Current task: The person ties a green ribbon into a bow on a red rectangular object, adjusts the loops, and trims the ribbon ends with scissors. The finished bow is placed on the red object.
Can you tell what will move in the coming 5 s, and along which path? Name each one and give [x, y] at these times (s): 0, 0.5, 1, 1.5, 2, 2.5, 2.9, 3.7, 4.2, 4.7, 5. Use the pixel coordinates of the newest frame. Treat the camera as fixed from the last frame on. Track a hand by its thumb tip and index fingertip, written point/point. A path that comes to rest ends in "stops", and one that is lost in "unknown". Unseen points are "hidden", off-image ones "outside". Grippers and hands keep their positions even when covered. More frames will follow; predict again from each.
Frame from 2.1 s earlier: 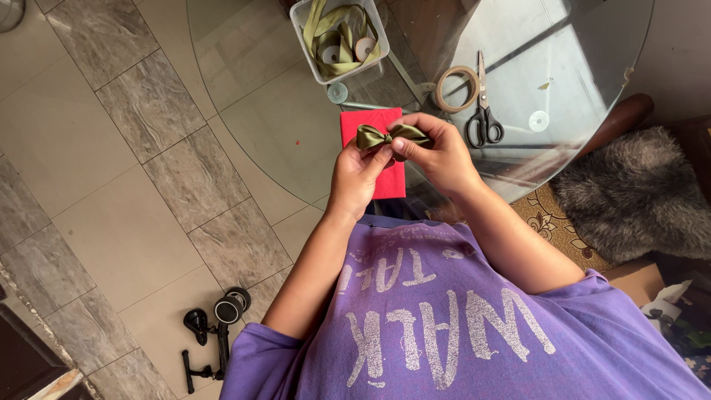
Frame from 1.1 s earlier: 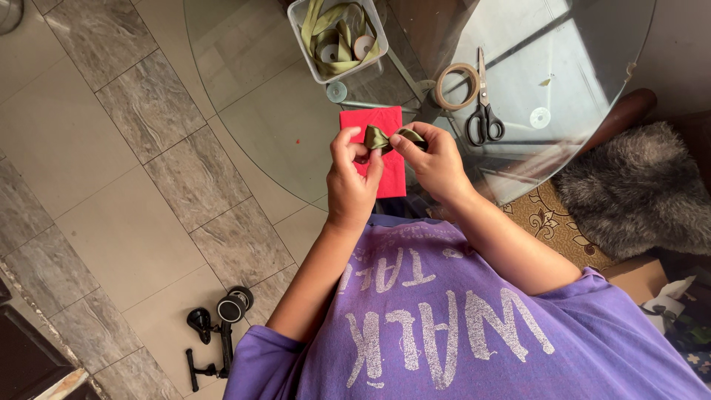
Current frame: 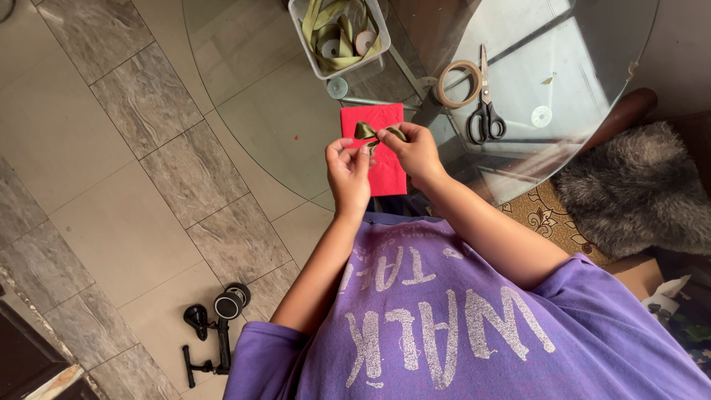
green ribbon bow: [377, 134] [385, 128] [385, 130] [381, 135] [378, 151] [383, 134] [403, 133] [415, 121] stops
left hand: [364, 147]/[353, 142] [369, 161]/[361, 151] [372, 142]/[355, 131] [378, 144]/[366, 127] [377, 157]/[367, 126] [380, 142]/[373, 121] [402, 136]/[392, 120] [418, 130]/[414, 111] [414, 131]/[411, 123] stops
right hand: [380, 132]/[381, 139] [386, 126]/[390, 132] [392, 125]/[392, 133] [383, 135]/[385, 137] [385, 156]/[382, 149] [400, 139]/[405, 126] [445, 114]/[436, 121] [434, 112]/[436, 108] [436, 113]/[437, 114] stops

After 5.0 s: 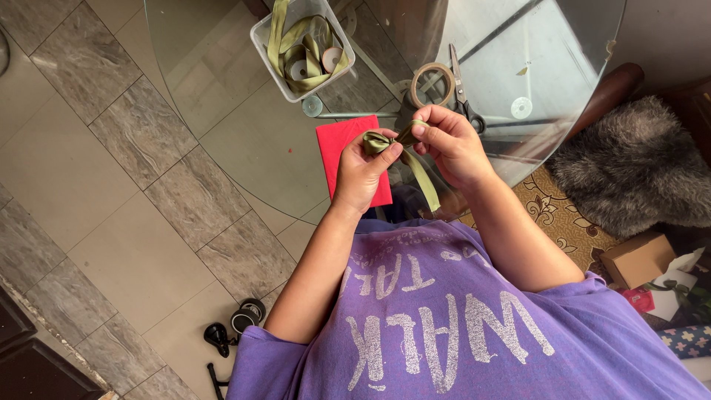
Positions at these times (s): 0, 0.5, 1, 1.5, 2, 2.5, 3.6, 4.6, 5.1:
green ribbon bow: [394, 141] [394, 137] [399, 137] [400, 138] [399, 135] [385, 140] [385, 139] [369, 130] [368, 132]
left hand: [398, 147]/[394, 136] [395, 146]/[376, 117] [385, 143]/[381, 144] [378, 140]/[376, 139] [363, 138]/[360, 131] [390, 145]/[384, 137] [388, 148]/[382, 137] [364, 138]/[364, 126] [364, 138]/[356, 122]
right hand: [418, 126]/[418, 127] [400, 136]/[400, 131] [401, 143]/[406, 130] [403, 141]/[408, 130] [405, 137]/[410, 128] [405, 135]/[405, 136] [413, 112]/[401, 117] [393, 142]/[405, 111] [380, 154]/[387, 133]

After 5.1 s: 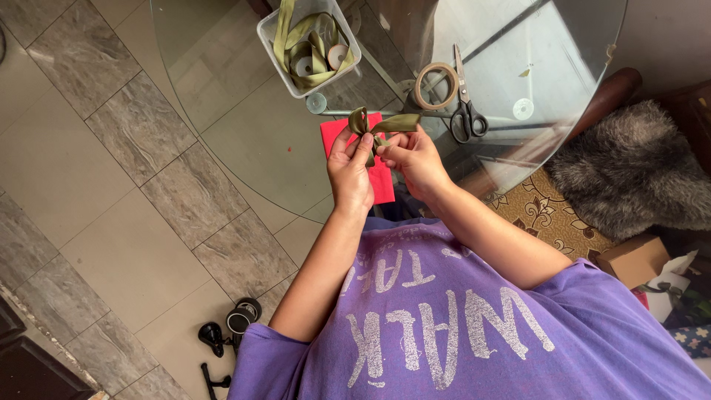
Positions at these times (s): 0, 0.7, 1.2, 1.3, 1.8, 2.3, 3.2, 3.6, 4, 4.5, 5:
green ribbon bow: [371, 130] [393, 136] [379, 135] [380, 129] [381, 126] [382, 128] [382, 136] [384, 137] [392, 129] [401, 130] [390, 123]
left hand: [368, 135]/[360, 120] [382, 149]/[379, 140] [361, 124]/[348, 115] [349, 128]/[342, 120] [371, 163]/[377, 142] [379, 167]/[381, 153] [366, 132]/[361, 126] [369, 135]/[364, 133] [379, 151]/[376, 139] [373, 139]/[372, 127] [380, 130]/[374, 120]
right hand: [383, 151]/[390, 131] [406, 147]/[405, 120] [391, 132]/[392, 123] [391, 127]/[395, 121] [395, 109]/[399, 112] [398, 133]/[395, 122] [396, 143]/[391, 134] [391, 132]/[389, 127] [406, 123]/[397, 111] [406, 122]/[403, 105] [403, 123]/[394, 93]

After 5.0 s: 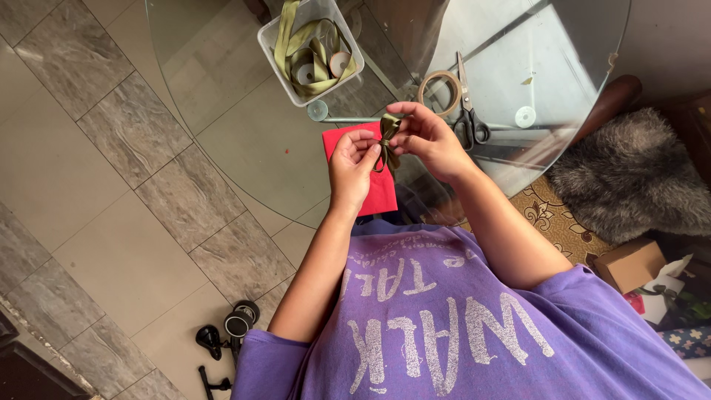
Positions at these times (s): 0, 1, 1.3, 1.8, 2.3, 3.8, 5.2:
green ribbon bow: [387, 140] [400, 146] [393, 144] [396, 135] [364, 115] [356, 119] [384, 137]
black-handled scissors: [465, 102] [465, 102] [465, 102] [464, 114] [464, 123] [395, 161] [400, 185]
left hand: [377, 146]/[371, 136] [387, 153]/[383, 148] [393, 151]/[395, 147] [388, 149]/[394, 142] [363, 125]/[365, 126] [359, 128]/[354, 132] [367, 151]/[366, 146]
right hand: [401, 142]/[392, 111] [414, 140]/[417, 130] [421, 146]/[422, 134] [457, 145]/[480, 138] [454, 156]/[459, 139] [394, 182]/[398, 193] [412, 157]/[418, 144]

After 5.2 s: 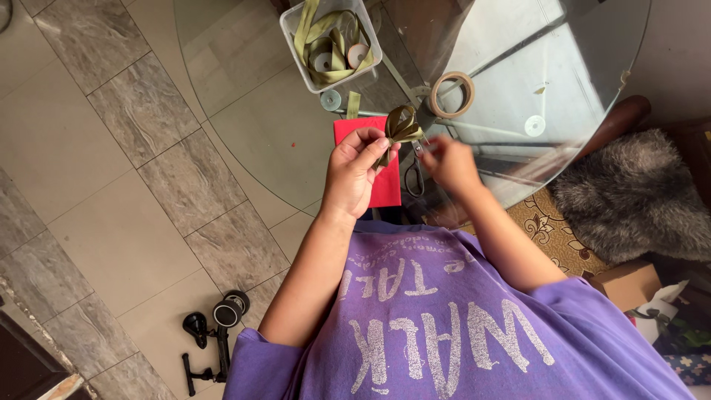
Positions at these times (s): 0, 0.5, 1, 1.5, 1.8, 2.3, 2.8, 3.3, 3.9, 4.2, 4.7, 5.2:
green ribbon bow: [400, 128] [410, 140] [387, 142] [399, 146] [400, 140] [403, 146] stops
left hand: [382, 140]/[381, 135] [403, 154]/[410, 150] [390, 150]/[395, 146] [392, 149]/[396, 144] [400, 151]/[397, 142] [374, 145]/[382, 139] [392, 157]/[389, 152] [400, 159]/[390, 148] [395, 149]/[395, 147] [402, 152]/[399, 151] [393, 148]/[387, 142] [399, 149]/[400, 134]
right hand: [421, 155]/[427, 143] [417, 156]/[423, 148] [401, 169]/[402, 163] [416, 146]/[422, 140] [417, 144]/[419, 135] [416, 139]/[418, 135] [409, 155]/[406, 141] [409, 157]/[412, 152] [409, 159]/[414, 133] [410, 157]/[422, 136] [407, 159]/[414, 150] [411, 153]/[412, 147]

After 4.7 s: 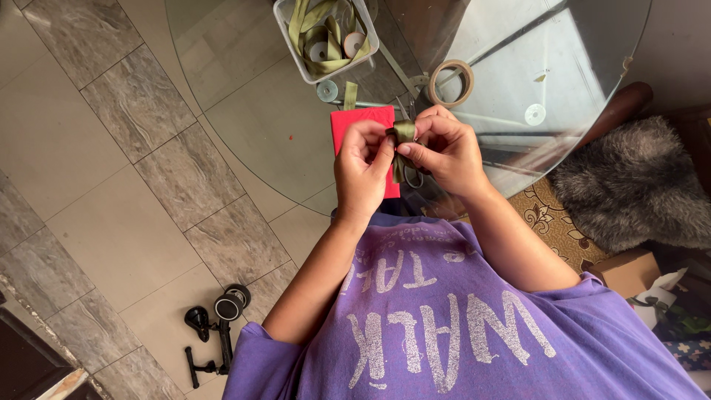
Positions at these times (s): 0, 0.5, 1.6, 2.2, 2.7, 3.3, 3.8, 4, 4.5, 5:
green ribbon bow: [402, 139] [403, 139] [402, 139] [397, 132] [396, 137] [397, 142] [398, 145] [397, 148] [393, 149] [383, 145]
left hand: [391, 137]/[384, 132] [397, 139]/[398, 123] [398, 149]/[392, 141] [390, 139]/[390, 136] [401, 145]/[394, 133] [401, 145]/[398, 145] [403, 147]/[403, 145] [400, 150]/[399, 147] [403, 148]/[401, 148] [395, 140]/[393, 142]
right hand: [404, 149]/[412, 140] [409, 142]/[410, 136] [410, 140]/[416, 109] [405, 141]/[413, 112] [411, 133]/[416, 131] [414, 137]/[417, 131] [418, 137]/[415, 130] [419, 140]/[416, 133] [418, 136]/[411, 135] [420, 133]/[432, 135]

